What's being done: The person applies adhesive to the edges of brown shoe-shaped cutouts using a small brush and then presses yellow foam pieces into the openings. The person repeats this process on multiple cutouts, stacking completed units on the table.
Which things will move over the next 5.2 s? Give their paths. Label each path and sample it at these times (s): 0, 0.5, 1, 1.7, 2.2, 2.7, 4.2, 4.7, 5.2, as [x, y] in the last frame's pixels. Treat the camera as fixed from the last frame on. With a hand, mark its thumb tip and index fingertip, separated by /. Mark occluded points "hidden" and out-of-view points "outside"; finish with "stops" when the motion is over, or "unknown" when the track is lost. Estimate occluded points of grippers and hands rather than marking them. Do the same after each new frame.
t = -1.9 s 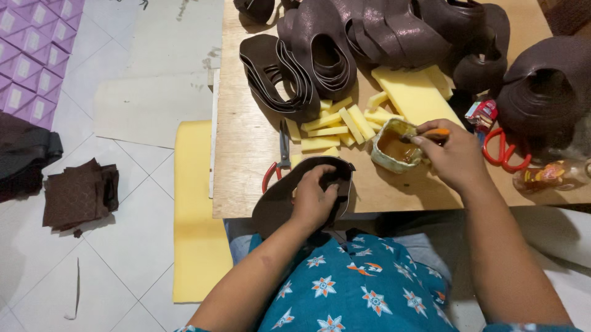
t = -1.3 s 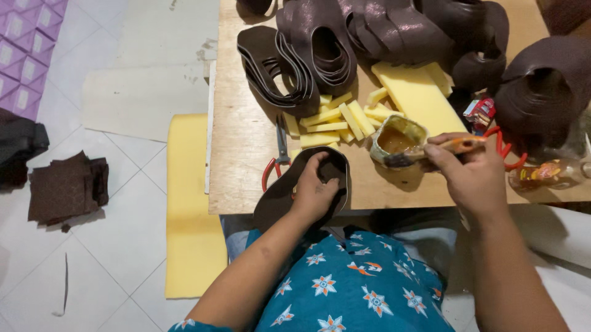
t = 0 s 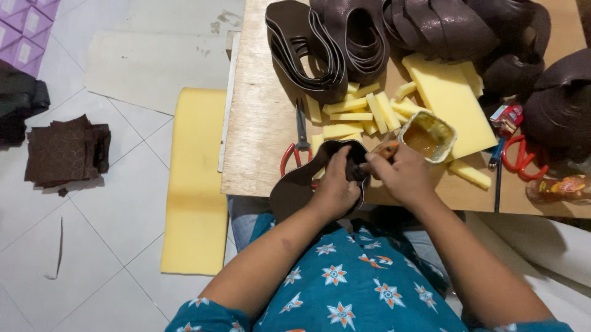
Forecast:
small orange-handled glue brush: [379, 155] [373, 165] [443, 131] [383, 162] [367, 160] [369, 163] [384, 161] [383, 158] [439, 134]
left hand: [352, 181]/[347, 144] [349, 185]/[341, 148] [351, 183]/[344, 151] [351, 184]/[335, 155] [352, 184]/[335, 152] [350, 185]/[329, 148] [343, 157]/[344, 154] [337, 158]/[337, 147] [336, 160]/[336, 162]
right hand: [371, 157]/[374, 157] [374, 170]/[376, 162] [435, 133]/[443, 129] [378, 164]/[382, 156] [363, 167]/[366, 155] [366, 173]/[369, 160] [378, 167]/[381, 157] [379, 157]/[382, 157] [433, 133]/[441, 129]

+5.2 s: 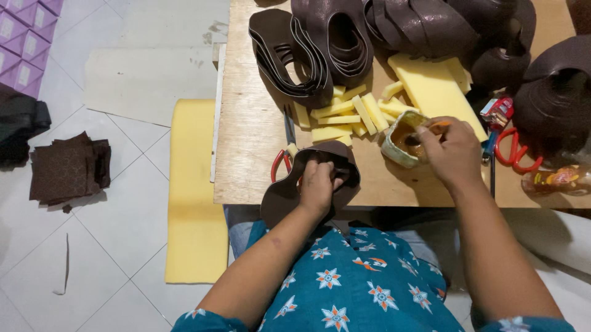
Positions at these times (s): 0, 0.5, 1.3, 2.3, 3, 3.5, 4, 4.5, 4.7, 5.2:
small orange-handled glue brush: [428, 131] [465, 140] [365, 176] [357, 181] [352, 160] [371, 153] [361, 159] [440, 123] [426, 128] [373, 168]
brown shoe-shaped cutout: [309, 183] [310, 185] [311, 187] [306, 186] [309, 182] [298, 154] stops
left hand: [330, 163]/[330, 164] [332, 167]/[329, 177] [335, 170]/[329, 170] [326, 162]/[323, 164] [331, 166]/[329, 172] [322, 172]/[321, 169] [319, 165]/[328, 153] [327, 160]/[333, 152] stops
right hand: [423, 130]/[431, 126] [461, 142]/[468, 137] [363, 181]/[365, 176] [356, 192]/[356, 179] [345, 165]/[344, 147] [362, 162]/[361, 160] [354, 164]/[364, 154] [436, 121]/[436, 121] [418, 128]/[423, 125] [369, 177]/[372, 166]

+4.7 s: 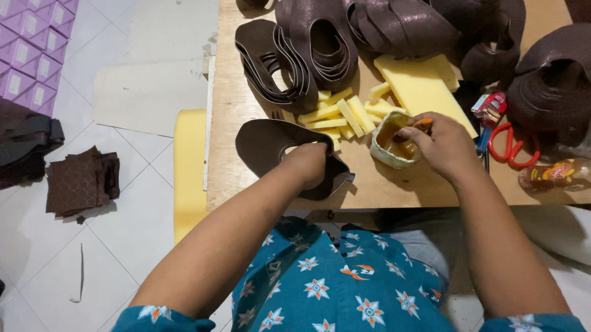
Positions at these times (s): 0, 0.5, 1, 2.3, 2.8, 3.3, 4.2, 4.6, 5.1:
small orange-handled glue brush: [415, 128] [361, 171] [350, 182] [456, 118] [355, 188] [368, 189] [370, 180] [368, 176] [374, 185]
brown shoe-shaped cutout: [293, 159] [292, 159] [296, 166] [300, 164] [299, 161] [302, 163] [308, 166] [311, 148] [305, 156]
left hand: [317, 166]/[325, 155] [320, 166]/[327, 159] [321, 173]/[328, 164] [315, 179]/[324, 181] [323, 173]/[331, 175] [329, 175]/[334, 176] [334, 186]/[336, 186] [330, 179]/[333, 171] [332, 178]/[333, 173]
right hand: [406, 128]/[413, 125] [358, 180]/[361, 169] [347, 190]/[348, 181] [445, 127]/[456, 120] [360, 200]/[351, 189] [365, 199]/[364, 187] [367, 187]/[369, 177] [360, 183]/[361, 176] [370, 194]/[370, 185]

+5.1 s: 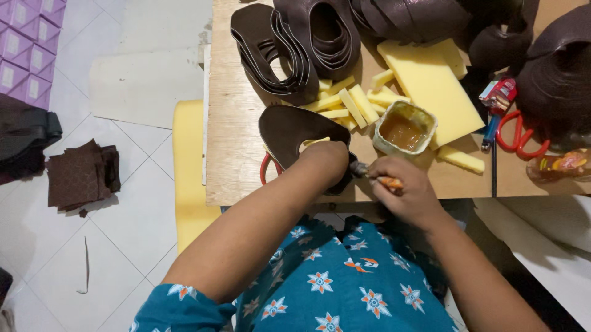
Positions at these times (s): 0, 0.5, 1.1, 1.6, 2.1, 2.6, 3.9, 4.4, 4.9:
small orange-handled glue brush: [377, 177] [363, 179] [371, 178] [368, 181] [365, 176] [373, 182] [383, 154] [352, 161] [369, 161]
brown shoe-shaped cutout: [306, 148] [306, 147] [306, 152] [303, 160] [299, 154] [295, 150] [295, 164] stops
left hand: [334, 169]/[335, 164] [332, 168]/[335, 153] [330, 167]/[336, 152] [329, 161]/[333, 150] [324, 154]/[320, 156] [319, 150]/[316, 149] [327, 167]/[329, 165] [323, 167]/[333, 163] [326, 164]/[328, 169]
right hand: [373, 187]/[374, 177] [364, 191]/[357, 181] [369, 190]/[366, 180] [364, 189]/[362, 177] [366, 184]/[363, 175] [368, 191]/[368, 185] [375, 149]/[381, 152] [343, 161]/[350, 156] [362, 165]/[366, 158]

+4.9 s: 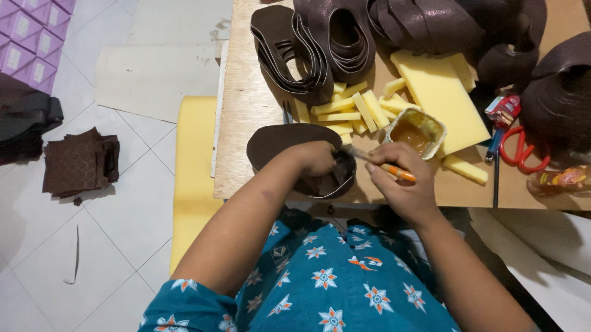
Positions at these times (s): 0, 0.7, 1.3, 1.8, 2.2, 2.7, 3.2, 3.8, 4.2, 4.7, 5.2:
small orange-handled glue brush: [379, 164] [359, 173] [384, 173] [373, 186] [411, 165] [371, 142] [504, 19] outside [323, 66] [311, 84] [280, 66]
brown shoe-shaped cutout: [301, 160] [299, 161] [315, 160] [320, 156] [318, 160] [323, 153] [424, 8] outside outside stops
left hand: [332, 166]/[333, 171] [330, 174]/[339, 158] [346, 173]/[342, 161] [346, 177]/[342, 176] [344, 178]/[348, 156] [357, 183]/[355, 167] [335, 132]/[330, 128] [344, 133]/[333, 132] [340, 148]/[326, 147] [341, 135]/[335, 134] [342, 138]/[338, 128]
right hand: [371, 167]/[376, 160] [356, 175]/[357, 165] [377, 173]/[381, 168] [366, 192]/[366, 182] [402, 168]/[402, 153] [361, 148]/[362, 136] [474, 27]/[474, 23] outside [315, 76]/[317, 66] [310, 88]/[307, 78] [277, 69]/[286, 70]

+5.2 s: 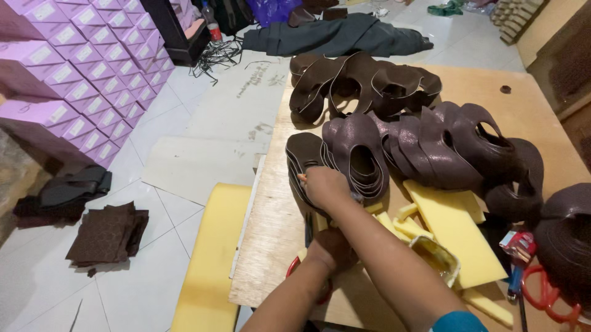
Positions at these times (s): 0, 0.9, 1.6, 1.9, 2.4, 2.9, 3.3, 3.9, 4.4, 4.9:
small orange-handled glue brush: [306, 180] [408, 287] [403, 300] [403, 302] [419, 290] [403, 280] [396, 280] [441, 257] [457, 281] [389, 277]
brown shoe-shaped cutout: [309, 167] [337, 228] [304, 303] [318, 289] [336, 258] [322, 264] stops
left hand: [358, 250]/[354, 238] [343, 246]/[346, 238] [352, 266]/[340, 269] [382, 290]/[363, 305] [309, 319]/[312, 325] [374, 274]/[363, 254] [355, 272]/[365, 260] [359, 279]/[364, 250] stops
right hand: [303, 182]/[310, 183] [390, 277]/[388, 266] [384, 283]/[381, 283] [384, 284]/[380, 290] [401, 278]/[401, 284] [389, 274]/[390, 277] [387, 275]/[396, 278] [429, 261]/[438, 254] [455, 274]/[452, 271] [384, 275]/[388, 270]

